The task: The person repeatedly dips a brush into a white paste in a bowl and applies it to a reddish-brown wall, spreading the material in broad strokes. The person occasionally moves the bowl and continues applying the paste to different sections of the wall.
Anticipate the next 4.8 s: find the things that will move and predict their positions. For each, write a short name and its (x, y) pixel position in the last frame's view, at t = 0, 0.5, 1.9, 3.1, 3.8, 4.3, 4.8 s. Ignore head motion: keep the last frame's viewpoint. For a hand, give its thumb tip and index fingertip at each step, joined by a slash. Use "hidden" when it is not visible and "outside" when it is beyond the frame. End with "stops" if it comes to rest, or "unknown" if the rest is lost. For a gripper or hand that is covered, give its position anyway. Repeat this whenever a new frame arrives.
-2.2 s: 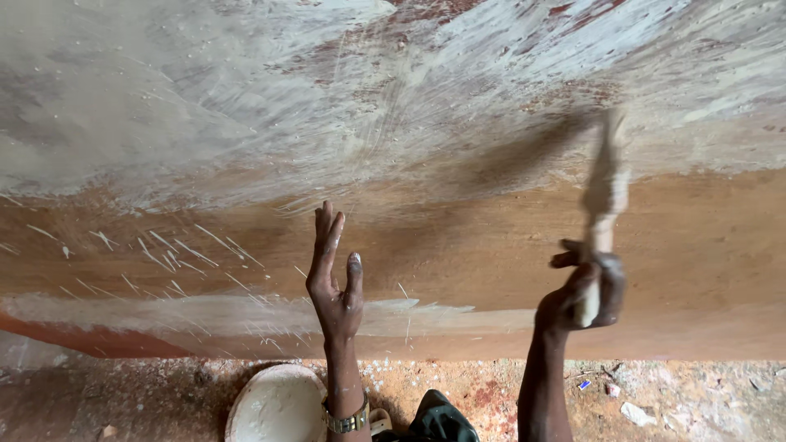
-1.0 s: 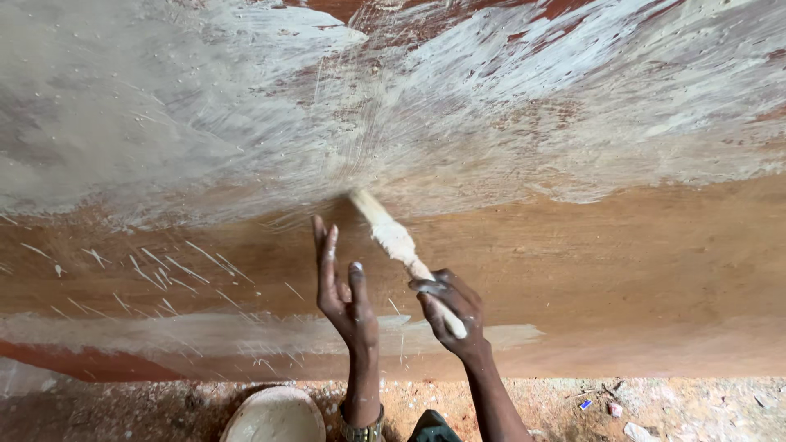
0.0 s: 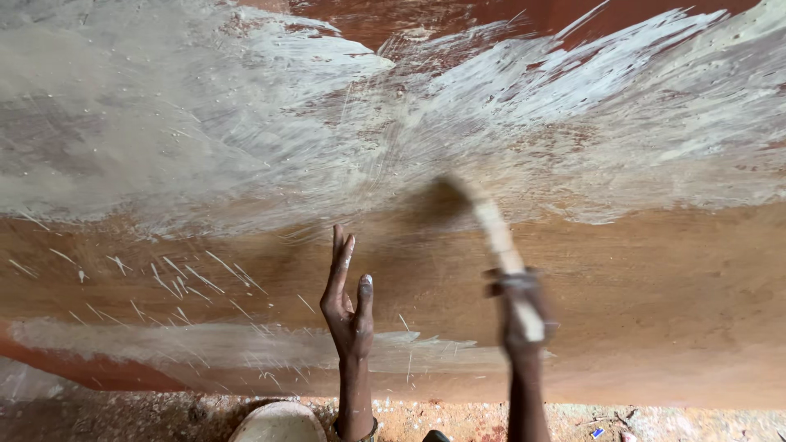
paste-covered paintbrush: (501, 246) (507, 242) (600, 245) (522, 238) (493, 255) (571, 229) (642, 224)
left hand: (367, 275)/(350, 238) (403, 280)/(362, 228) (387, 276)/(359, 235) (399, 265)/(357, 244) (420, 280)/(397, 251) (411, 260)/(417, 244) (381, 233)/(370, 198)
right hand: (509, 290)/(502, 281) (511, 287)/(504, 278) (586, 295)/(575, 286) (547, 288)/(523, 278) (520, 296)/(511, 286) (572, 275)/(564, 264) (624, 271)/(612, 257)

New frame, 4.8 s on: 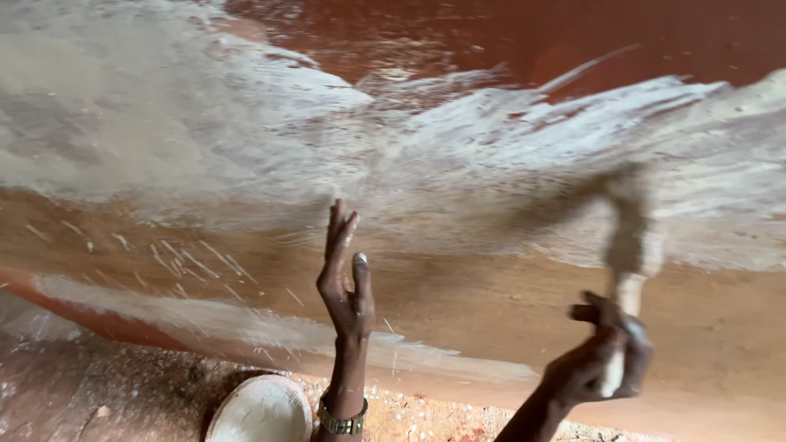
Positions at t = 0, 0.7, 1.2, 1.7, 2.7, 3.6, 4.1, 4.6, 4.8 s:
paste-covered paintbrush: (630, 273) (631, 290) (460, 308) (617, 328) (541, 326) (447, 312) (583, 294) (639, 309) (688, 321)
left hand: (360, 250)/(355, 213) (360, 254)/(367, 216) (395, 271)/(404, 237) (405, 277)/(412, 241) (434, 297)/(438, 261) (424, 286)/(422, 248) (415, 282)/(416, 243) (427, 274)/(428, 235) (423, 273)/(422, 233)
right hand: (603, 318)/(595, 300) (602, 332)/(592, 312) (468, 354)/(465, 346) (600, 369)/(595, 357) (535, 371)/(528, 362) (460, 353)/(459, 345) (567, 329)/(561, 324) (626, 331)/(618, 327) (648, 344)/(644, 331)

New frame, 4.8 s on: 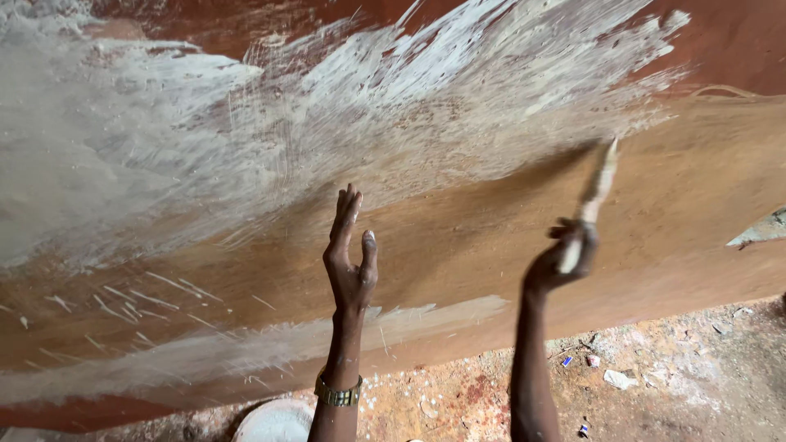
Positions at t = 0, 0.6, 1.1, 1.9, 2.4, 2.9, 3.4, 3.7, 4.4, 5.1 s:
paste-covered paintbrush: (593, 200) (502, 219) (539, 212) (635, 202) (540, 220) (511, 224) (572, 181) (485, 242) outside outside
left hand: (369, 230)/(357, 195) (369, 222)/(362, 187) (377, 224)/(374, 188) (388, 227)/(390, 191) (397, 226)/(399, 192) (389, 232)/(389, 200) (359, 246)/(355, 215) (326, 298)/(316, 270) outside outside
right hand: (571, 230)/(566, 222) (503, 244)/(498, 239) (533, 246)/(528, 240) (616, 226)/(613, 224) (548, 246)/(540, 243) (516, 252)/(513, 251) (580, 216)/(572, 213) (503, 275)/(496, 268) outside outside

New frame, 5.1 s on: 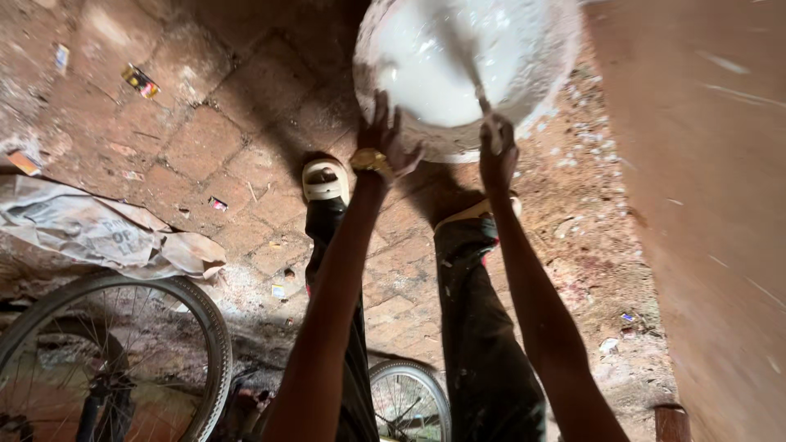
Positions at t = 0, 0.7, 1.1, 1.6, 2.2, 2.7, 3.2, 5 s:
paste-covered paintbrush: (475, 80) (454, 103) (461, 119) (479, 120) (437, 85) (413, 105) (411, 103) outside
left hand: (431, 120)/(401, 83) (429, 191)/(404, 151) (407, 202)/(384, 173) (382, 207)/(360, 162) (380, 43)/outside (305, 34)/outside outside unknown
right hand: (478, 103)/(483, 93) (468, 124)/(464, 109) (471, 142)/(475, 132) (484, 158)/(501, 150) (443, 93)/(448, 100) (419, 122)/(419, 128) (406, 123)/(410, 121) outside

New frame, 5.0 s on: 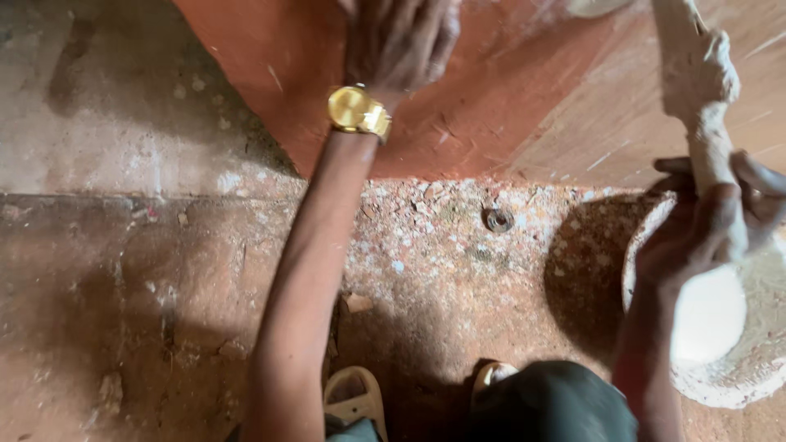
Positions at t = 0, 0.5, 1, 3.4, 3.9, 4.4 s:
paste-covered paintbrush: (705, 117) (710, 174) (678, 126) (726, 183) (708, 195) (620, 102)
right hand: (715, 184)/(731, 161) (725, 232)/(737, 216) (665, 180)/(673, 180) (674, 176)/(700, 160) (640, 203)/(673, 173) (603, 173)/(608, 148)

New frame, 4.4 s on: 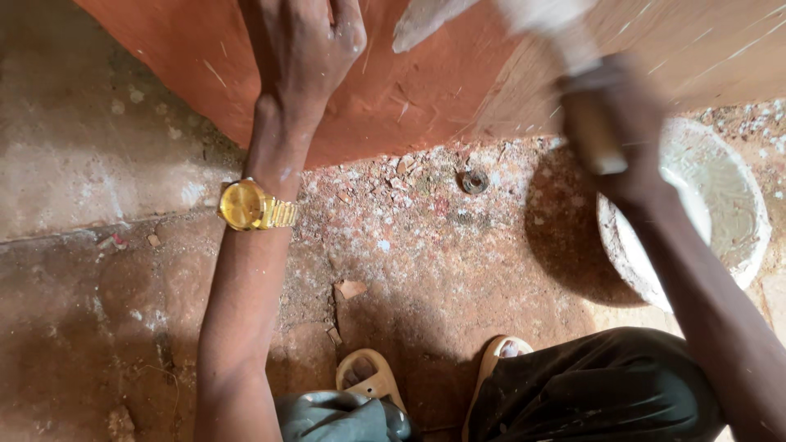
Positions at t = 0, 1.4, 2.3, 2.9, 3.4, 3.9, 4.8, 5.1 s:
paste-covered paintbrush: (570, 43) (431, 109) (461, 101) outside (468, 115) (763, 7) outside (692, 234)
right hand: (564, 117)/(565, 91) (466, 151)/(451, 132) (476, 151)/(471, 129) outside (492, 155)/(476, 139) (727, 54)/(731, 37) outside/(778, 185) (712, 242)/(704, 238)

